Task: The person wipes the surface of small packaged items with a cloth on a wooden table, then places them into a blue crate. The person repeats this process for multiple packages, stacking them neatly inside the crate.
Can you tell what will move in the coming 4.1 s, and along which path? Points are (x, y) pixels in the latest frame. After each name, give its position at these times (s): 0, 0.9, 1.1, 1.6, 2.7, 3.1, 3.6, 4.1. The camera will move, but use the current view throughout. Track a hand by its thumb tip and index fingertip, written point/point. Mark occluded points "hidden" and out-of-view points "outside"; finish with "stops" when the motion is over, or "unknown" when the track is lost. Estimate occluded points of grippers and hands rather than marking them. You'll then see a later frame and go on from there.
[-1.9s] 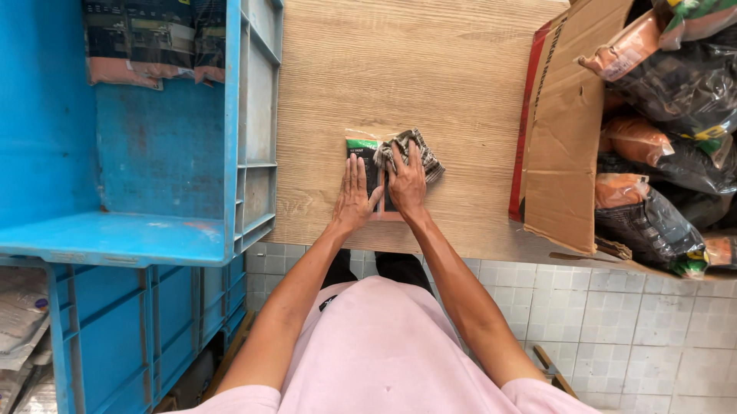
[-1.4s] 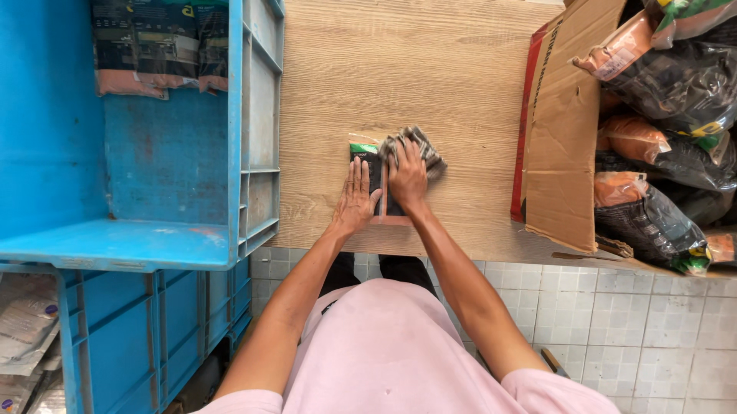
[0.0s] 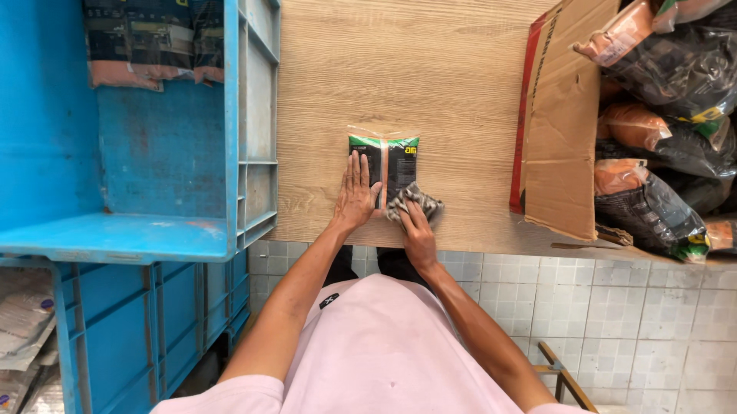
checkered cloth: (413, 205) (415, 169) (385, 153) (380, 147) (386, 133) (375, 134) (364, 145) (382, 149)
left hand: (381, 184)/(365, 157) (383, 216)/(400, 199) (398, 221)/(402, 213) (404, 231)/(409, 202) (396, 240)/(406, 203) (396, 240)/(403, 207) (400, 236)/(402, 210) (376, 211)/(372, 212)
right hand: (400, 221)/(398, 208) (415, 178)/(414, 163) (366, 177)/(364, 165) (369, 168)/(366, 161) (369, 144)/(370, 142) (367, 150)/(366, 139) (357, 171)/(352, 160) (368, 174)/(365, 160)

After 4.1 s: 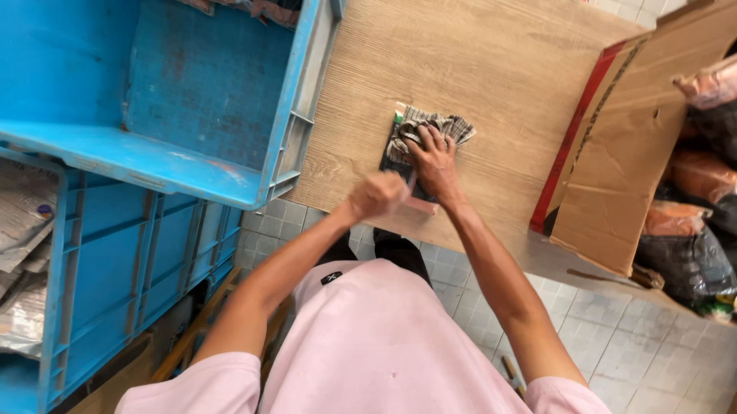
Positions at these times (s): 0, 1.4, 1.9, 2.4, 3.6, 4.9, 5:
black and green packet: (416, 161) (421, 162) (420, 162) (422, 163) (448, 163) (415, 159) (412, 158)
checkered cloth: (431, 135) (452, 171) (453, 159) (487, 195) stops
left hand: (404, 196)/(398, 196) (402, 166)/(410, 139) (403, 166)/(409, 140) (396, 158)/(417, 135) (459, 168)/(452, 171) (418, 156)/(410, 119) (417, 152)/(409, 120)
right hand: (405, 157)/(406, 142) (430, 177)/(444, 159) (433, 157)/(446, 141) (463, 202)/(477, 181) (427, 196)/(448, 187) (433, 177)/(455, 165) (434, 172)/(444, 163)

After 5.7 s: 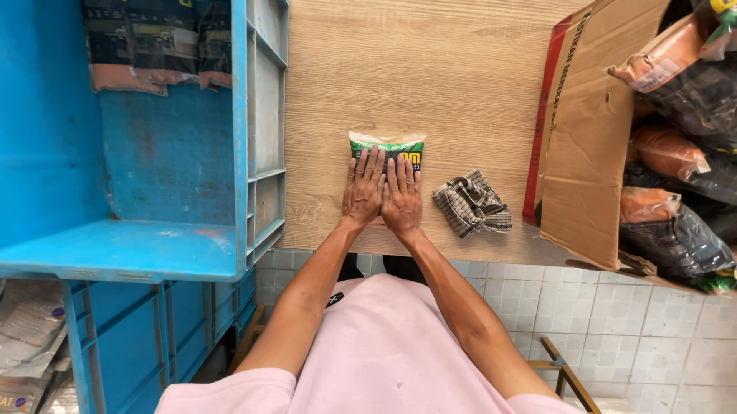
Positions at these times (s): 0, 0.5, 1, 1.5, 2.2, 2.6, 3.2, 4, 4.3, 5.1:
checkered cloth: (472, 204) (472, 204) (417, 189) (418, 164) (428, 151) (412, 150) (392, 141) (402, 152) (389, 167) (376, 149)
left hand: (386, 175)/(385, 152) (384, 181)/(375, 155) (397, 203)/(375, 161) (396, 205)/(376, 161) (397, 206)/(375, 162) (398, 206)/(374, 162) (398, 206)/(376, 165) (388, 230)/(392, 210) (386, 228)/(391, 216) (383, 226)/(392, 211)
right hand: (385, 183)/(388, 159) (429, 192)/(442, 171) (396, 200)/(403, 177) (396, 172)/(402, 155) (399, 150)/(408, 146) (385, 151)/(395, 146) (368, 153)/(369, 143) (381, 157)/(374, 136) (370, 192)/(357, 181) (357, 174)/(342, 161)

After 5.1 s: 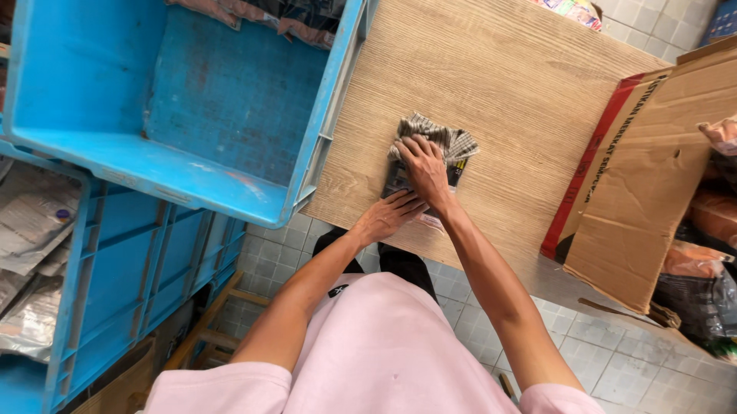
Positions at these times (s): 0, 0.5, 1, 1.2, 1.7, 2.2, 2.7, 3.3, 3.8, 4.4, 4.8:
checkered cloth: (433, 141) (442, 152) (446, 160) (447, 182) (433, 187) (423, 194) (432, 201) (451, 198) (454, 216) (460, 225) (445, 226)
left hand: (414, 218)/(427, 206) (415, 218)/(431, 203) (414, 219)/(425, 208) (404, 220)/(416, 211) (422, 163)/(439, 146) (423, 162)/(441, 144) (421, 164)/(438, 146) (423, 164)/(440, 145) (426, 180)/(434, 153) stops
right hand: (406, 160)/(397, 144) (411, 156)/(411, 145) (416, 176)/(416, 157) (432, 195)/(430, 172) (409, 208)/(407, 194) (395, 214)/(393, 198) (408, 213)/(407, 203) (425, 209)/(426, 199) (430, 222)/(430, 213) (436, 229)/(433, 224) (419, 231)/(416, 227)

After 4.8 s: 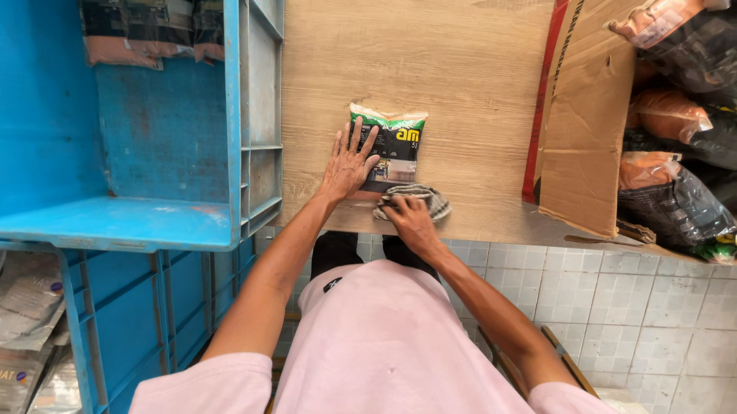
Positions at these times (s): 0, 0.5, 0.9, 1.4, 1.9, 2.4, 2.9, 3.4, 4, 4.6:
checkered cloth: (412, 202) (408, 180) (417, 134) (428, 143) (423, 191) (422, 183) (418, 153) (427, 189) (464, 180) (466, 187)
left hand: (379, 157)/(378, 128) (370, 155)/(370, 126) (369, 154)/(368, 125) (372, 152)/(369, 124) (387, 175)/(376, 131) (390, 174)/(370, 132) (390, 171)/(368, 131) (389, 171)/(370, 132) (340, 170)/(350, 133) (348, 149)/(379, 119)
right hand: (389, 213)/(384, 211) (389, 193)/(382, 179) (394, 141)/(401, 118) (406, 147)/(410, 127) (410, 202)/(413, 181) (403, 188)/(410, 165) (390, 155)/(404, 133) (415, 200)/(405, 182) (441, 196)/(450, 170) (391, 166)/(419, 153)

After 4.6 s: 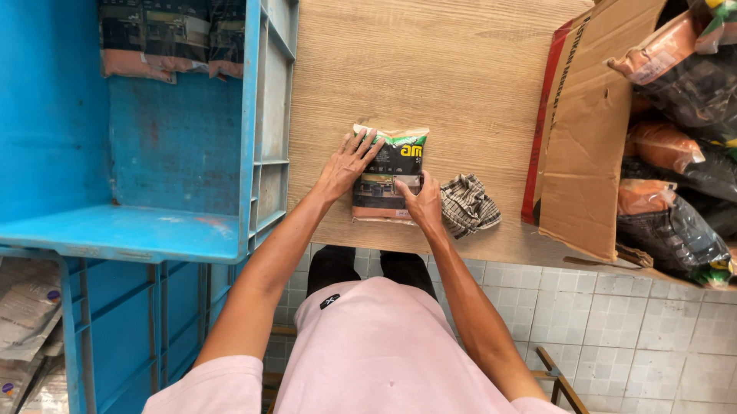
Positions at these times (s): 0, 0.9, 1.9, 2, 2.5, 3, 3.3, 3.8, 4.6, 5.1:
black and green packet: (387, 174) (411, 212) (97, 125) (111, 119) (131, 107) (128, 98) (135, 92) (140, 100) (121, 94) (131, 107)
left hand: (352, 168)/(383, 141) (387, 193)/(408, 178) (71, 91)/(63, 74) (87, 92)/(86, 70) (101, 92)/(89, 62) (104, 87)/(78, 56) (110, 87)/(83, 51) (126, 96)/(104, 56) (113, 104)/(97, 60) (167, 149)/(116, 82)
right hand: (394, 187)/(421, 175) (417, 223)/(424, 194) (97, 151)/(116, 110) (105, 140)/(125, 106) (132, 121)/(149, 95) (143, 123)/(152, 94) (150, 110)/(169, 93) (151, 111)/(173, 97) (131, 106)/(127, 71) (150, 114)/(151, 75)

